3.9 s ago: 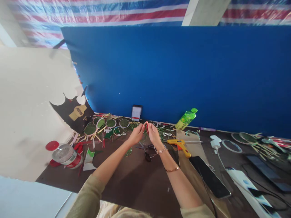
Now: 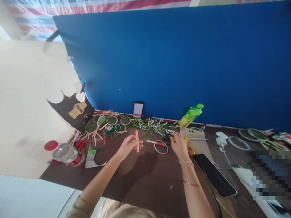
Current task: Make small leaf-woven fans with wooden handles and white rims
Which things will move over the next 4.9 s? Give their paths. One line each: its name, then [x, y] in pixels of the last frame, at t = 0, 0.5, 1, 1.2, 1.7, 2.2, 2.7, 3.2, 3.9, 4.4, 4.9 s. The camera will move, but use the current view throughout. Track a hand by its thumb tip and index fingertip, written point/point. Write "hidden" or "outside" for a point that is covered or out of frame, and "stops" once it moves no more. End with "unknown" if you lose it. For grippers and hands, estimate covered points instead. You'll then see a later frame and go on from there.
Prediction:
thin wooden stick: hidden hidden hidden hidden hidden [155, 146] [151, 154] [151, 154] [151, 154] [148, 151] [154, 150]
thin wooden stick: hidden hidden hidden hidden hidden [148, 143] [141, 148] stops
red stick wrapper: [137, 142] [142, 144] [145, 147] [145, 150] [144, 148] [136, 150] [122, 137] hidden hidden hidden hidden
red-wrapped stick end piece: [155, 143] [155, 143] hidden hidden hidden hidden [154, 142] [145, 141] [150, 126] [112, 119] [112, 119]
left hand: [139, 140]/[136, 140] [145, 144]/[143, 143] [146, 151]/[145, 151] [146, 154]/[145, 154] [143, 156]/[142, 157] [134, 154]/[133, 156] [121, 141]/[120, 136] [132, 141]/[133, 137] [143, 129]/[143, 130] [127, 147]/[124, 142] [127, 150]/[126, 143]
right hand: [169, 137]/[168, 135] [143, 156]/[146, 156] [149, 145]/[149, 142] [148, 143]/[148, 144] [147, 142]/[148, 142] [158, 138]/[159, 141] [155, 145]/[155, 145] [152, 138]/[150, 140] [164, 132]/[163, 127] [149, 152]/[150, 154] [156, 152]/[156, 153]

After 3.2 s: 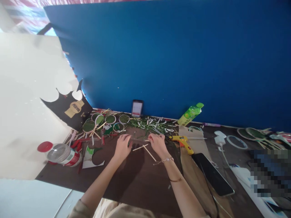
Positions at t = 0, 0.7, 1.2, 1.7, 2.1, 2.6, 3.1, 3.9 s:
green woven leaf disc: [125, 148] [125, 148] [126, 146] [127, 148] [130, 138] [138, 133] [138, 135] [139, 141]
thin wooden stick: [150, 153] [150, 153] [147, 151] [152, 150] [157, 155] stops
thin wooden stick: [140, 147] [140, 147] [140, 147] [140, 147] [140, 148] [140, 147] [149, 139] [149, 138]
red-wrapped stick end piece: [143, 140] [149, 126] [110, 118] stops
left hand: [130, 141]/[132, 137] [142, 129]/[142, 129] [125, 146]/[122, 141] [126, 149]/[124, 142] [132, 140]/[129, 138] [140, 136]/[137, 135] [140, 138]/[140, 136] [143, 145]/[144, 141]
right hand: [151, 138]/[149, 139] [163, 132]/[162, 127] [147, 152]/[149, 153] [155, 151]/[154, 152] [146, 147]/[140, 143] [142, 144]/[145, 146] [152, 143]/[151, 145] [147, 144]/[145, 139]

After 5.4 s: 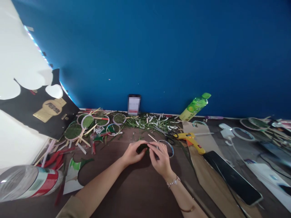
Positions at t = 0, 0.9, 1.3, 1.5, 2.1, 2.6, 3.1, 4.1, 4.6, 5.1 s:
yellow hot glue gun: [190, 139] [201, 131] [194, 131] [177, 134] [170, 138] [170, 138] [171, 138] [185, 134] [186, 140] [186, 140]
thin wooden stick: [161, 159] [161, 159] [161, 159] [161, 159] [161, 159] [161, 159] [161, 159] [161, 159] [161, 159] [166, 150]
right hand: [151, 150]/[146, 145] [198, 139]/[209, 136] [190, 139]/[201, 134] [175, 144]/[183, 137] [171, 147]/[176, 139] [171, 147]/[176, 139] [172, 147]/[177, 140] [180, 142]/[193, 137] [169, 152]/[174, 152] [172, 154]/[172, 155]

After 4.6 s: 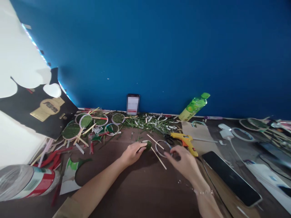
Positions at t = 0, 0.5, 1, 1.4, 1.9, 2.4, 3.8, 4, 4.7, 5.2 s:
green woven leaf disc: [146, 146] [147, 146] [147, 149] [146, 150] [147, 152] [147, 153] [146, 150] [147, 151] [147, 160] [145, 158]
thin wooden stick: [159, 158] [165, 150] [166, 149] [164, 150] [165, 150] [165, 151] [154, 136] [156, 137] [154, 143] [151, 138]
left hand: [145, 149]/[147, 145] [145, 149]/[148, 146] [144, 154]/[151, 151] [143, 154]/[151, 153] [144, 157]/[152, 155] [143, 158]/[153, 156] [146, 150]/[146, 145] [147, 149]/[147, 147] [147, 150]/[146, 155] [146, 149]/[146, 152]
right hand: [168, 152]/[173, 152] [171, 154]/[171, 155] [172, 149]/[171, 150] [169, 150]/[169, 152] [169, 149]/[170, 144] [169, 151]/[170, 144] [155, 148]/[155, 139] [153, 147]/[151, 143] [151, 146]/[149, 146] [148, 151]/[149, 151]

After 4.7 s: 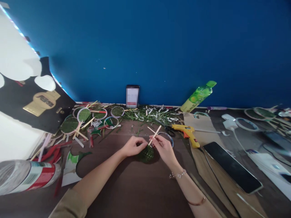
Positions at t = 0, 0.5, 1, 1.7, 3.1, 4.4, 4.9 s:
yellow hot glue gun: [187, 131] [187, 131] [187, 131] [187, 131] [186, 130] [181, 130] [177, 131]
green woven leaf disc: [147, 153] [146, 151] [146, 151] [152, 144] [151, 139] [144, 132] [143, 134]
thin wooden stick: [155, 136] [152, 131] [152, 131] [164, 128] [151, 121] [151, 122] [154, 123]
left hand: [147, 143]/[146, 147] [146, 141]/[146, 145] [147, 141]/[146, 145] [132, 128]/[134, 129] [150, 140]/[147, 141] [144, 135]/[145, 132] [145, 135]/[147, 135]
right hand: [152, 138]/[150, 139] [148, 143]/[149, 144] [149, 144]/[149, 145] [159, 138]/[158, 139] [178, 134]/[181, 131] [176, 136]/[186, 132] [172, 138]/[182, 133]

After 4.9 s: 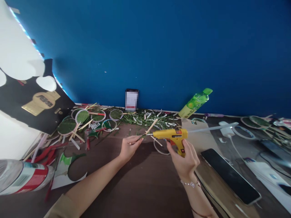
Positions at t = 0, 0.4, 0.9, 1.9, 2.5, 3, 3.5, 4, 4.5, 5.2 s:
green woven leaf disc: [140, 138] [140, 138] [140, 138] [143, 137] [144, 138] [146, 142] [148, 145] [148, 151] [147, 151] [149, 154]
thin wooden stick: [151, 127] [151, 126] [150, 125] [148, 123] [149, 124] [149, 122] [152, 126] [149, 131] [148, 131] [151, 134]
left hand: [142, 139]/[144, 138] [142, 139]/[144, 139] [142, 139]/[143, 140] [143, 140]/[143, 144] [143, 140]/[143, 143] [144, 141]/[143, 141] [146, 144]/[145, 143] [145, 143]/[144, 145] [145, 144]/[144, 146] [147, 147]/[146, 149]
right hand: [169, 142]/[179, 138] [169, 142]/[180, 138] [169, 143]/[180, 138] [171, 143]/[180, 138] [171, 140]/[181, 136] [175, 139]/[181, 139] [157, 144]/[157, 141] [152, 148]/[152, 149] [151, 149]/[152, 150] [150, 149]/[152, 152]

